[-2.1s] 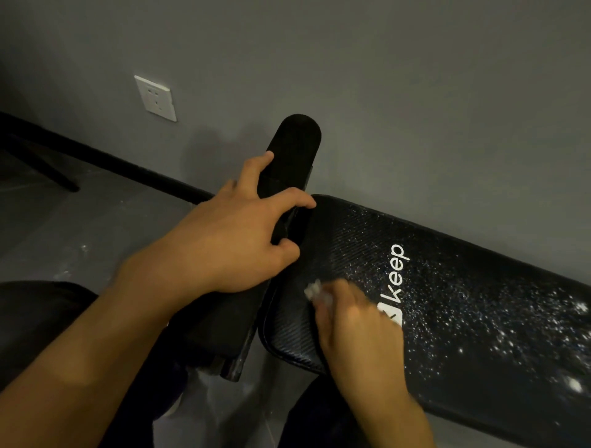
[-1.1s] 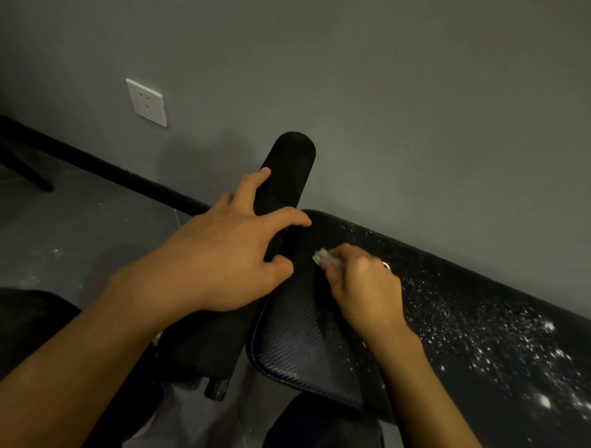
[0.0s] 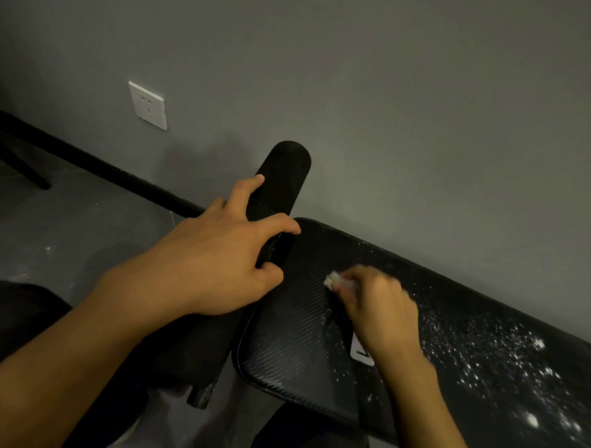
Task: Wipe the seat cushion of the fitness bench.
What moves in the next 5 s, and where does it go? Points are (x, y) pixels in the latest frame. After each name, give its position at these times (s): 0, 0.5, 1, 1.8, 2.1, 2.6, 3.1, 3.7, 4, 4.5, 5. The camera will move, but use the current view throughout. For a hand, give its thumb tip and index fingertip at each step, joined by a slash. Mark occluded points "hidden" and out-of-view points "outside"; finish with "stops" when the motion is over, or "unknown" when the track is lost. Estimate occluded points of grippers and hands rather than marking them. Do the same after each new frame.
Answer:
crumpled white wipe: (336, 282) (323, 319) (312, 351) (333, 392) (332, 377) (341, 343) (352, 294) (351, 296) (356, 262) (357, 262) (348, 313)
left hand: (282, 267)/(307, 224) (284, 266)/(307, 222) (290, 280)/(321, 228) (328, 315)/(338, 285) (329, 314)/(340, 284) (325, 312)/(337, 285) (325, 314)/(336, 285) (325, 314)/(329, 280) stops
right hand: (331, 280)/(335, 276) (317, 318)/(324, 314) (308, 348)/(319, 343) (326, 395)/(340, 399) (333, 375)/(337, 381) (339, 339)/(342, 342) (349, 293)/(357, 295) (349, 296)/(353, 293) (355, 265)/(361, 255) (359, 260)/(362, 257) (343, 310)/(348, 316)

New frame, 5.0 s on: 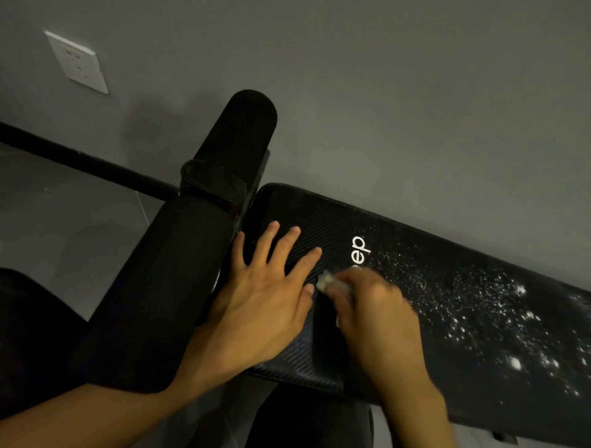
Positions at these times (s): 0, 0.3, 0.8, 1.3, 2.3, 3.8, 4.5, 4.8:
crumpled white wipe: (330, 283) (334, 359) (357, 378) (354, 343) (353, 304) (357, 222) (355, 243) (357, 353)
left hand: (306, 287)/(310, 251) (309, 289)/(312, 260) (338, 311)/(344, 285) (335, 310)/(344, 284) (328, 312)/(334, 278) (330, 310)/(328, 270) (328, 309)/(327, 272) (327, 312)/(329, 282)
right hand: (324, 280)/(330, 285) (330, 361)/(339, 337) (354, 382)/(355, 367) (347, 347)/(353, 340) (351, 304)/(356, 305) (357, 216)/(361, 217) (352, 237)/(356, 245) (347, 366)/(354, 348)

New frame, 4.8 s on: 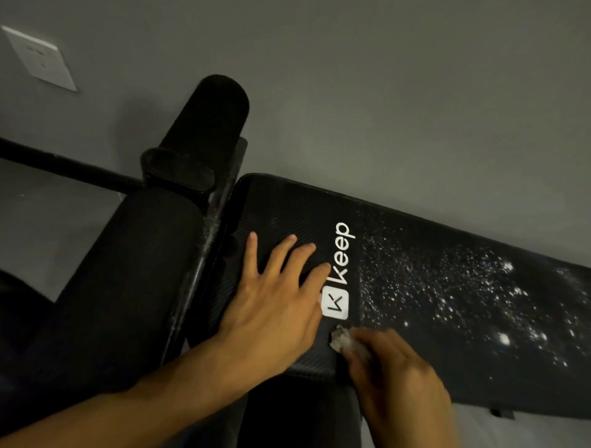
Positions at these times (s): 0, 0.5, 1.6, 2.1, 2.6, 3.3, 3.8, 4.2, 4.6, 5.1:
crumpled white wipe: (345, 341) (367, 377) (373, 310) (369, 308) (368, 296) (366, 262) (362, 247) (359, 226) (362, 238) (376, 333)
left hand: (314, 302)/(315, 272) (341, 334)/(343, 305) (344, 338)/(342, 302) (345, 338)/(340, 295) (346, 340)/(337, 295) (353, 313)/(340, 272) (350, 314)/(339, 274) (349, 316)/(339, 274) (339, 305)/(337, 269) (346, 312)/(344, 280)
right hand: (335, 354)/(342, 336) (359, 396)/(370, 372) (369, 314)/(371, 304) (367, 314)/(369, 305) (363, 293)/(367, 290) (363, 260)/(366, 258) (358, 245)/(361, 240) (358, 221)/(361, 222) (358, 231)/(363, 237) (372, 336)/(372, 328)

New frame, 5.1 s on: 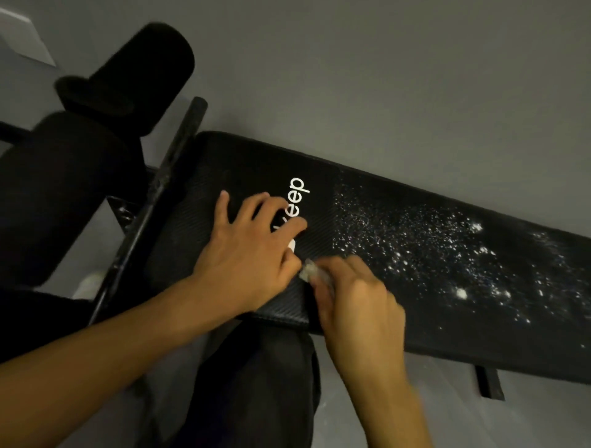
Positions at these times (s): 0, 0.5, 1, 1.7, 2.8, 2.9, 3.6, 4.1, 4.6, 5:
crumpled white wipe: (313, 273) (319, 271) (327, 279) (338, 264) (343, 237) (343, 225) (344, 220) (340, 191) (340, 176) (343, 174)
left hand: (290, 257)/(295, 231) (302, 275)/(298, 227) (302, 259)/(306, 232) (319, 244)/(325, 224) (320, 243)/(323, 217) (319, 243)/(321, 215) (331, 226)/(328, 193) (334, 231)/(319, 194) (336, 231)/(319, 193) (323, 229)/(316, 201)
right hand: (306, 274)/(311, 270) (317, 277)/(318, 270) (328, 279)/(331, 282) (344, 263)/(347, 265) (341, 236)/(343, 229) (342, 225)/(344, 218) (347, 220)/(347, 209) (340, 192)/(343, 182) (342, 179)/(346, 170) (345, 175)/(349, 172)

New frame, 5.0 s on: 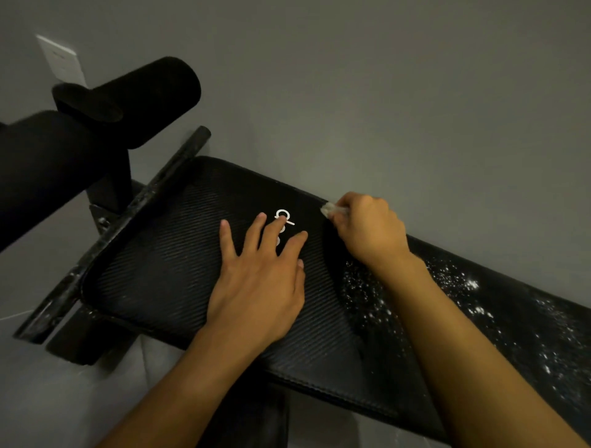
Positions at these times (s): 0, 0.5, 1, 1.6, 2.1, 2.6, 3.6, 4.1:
crumpled white wipe: (331, 211) (333, 371) (341, 342) (341, 348) (345, 325) (345, 285) (342, 282) (342, 260)
left hand: (300, 261)/(300, 233) (304, 266)/(305, 242) (314, 289)/(314, 264) (325, 298)/(328, 267) (325, 297)/(328, 266) (326, 296)/(329, 265) (324, 296)/(319, 259) (323, 297)/(319, 263)
right hand: (333, 211)/(338, 210) (329, 381)/(332, 364) (335, 357)/(340, 342) (337, 357)/(343, 341) (342, 327)/(347, 315) (340, 288)/(344, 279) (339, 286)/(342, 277) (336, 260)/(343, 255)

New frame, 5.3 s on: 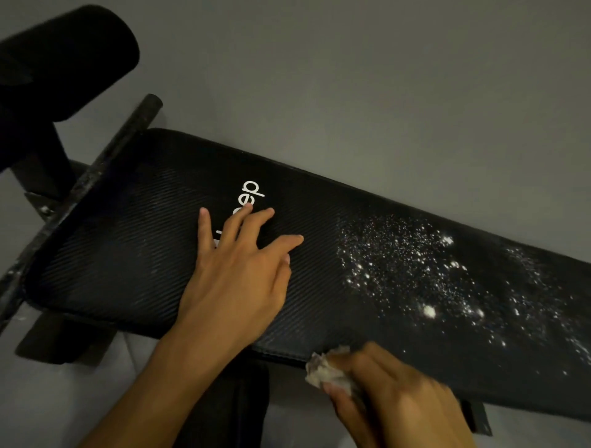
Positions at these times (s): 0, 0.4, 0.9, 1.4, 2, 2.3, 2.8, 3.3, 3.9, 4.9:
crumpled white wipe: (327, 371) (342, 349) (342, 323) (346, 287) (338, 255) (339, 227) (337, 217) (334, 214) (341, 246) (375, 333)
left hand: (285, 257)/(295, 240) (323, 279)/(328, 254) (319, 277)/(328, 253) (316, 279)/(326, 253) (314, 278)/(317, 248) (315, 278)/(316, 248) (322, 277)/(315, 241) (324, 277)/(316, 241) (320, 273)/(316, 239) (348, 284)/(352, 259)
right hand: (326, 385)/(324, 369) (341, 357)/(343, 346) (339, 328)/(343, 324) (344, 293)/(348, 285) (335, 259)/(342, 253) (338, 229)/(345, 225) (335, 219)/(340, 210) (330, 218)/(335, 207) (340, 247)/(345, 248) (370, 341)/(374, 333)

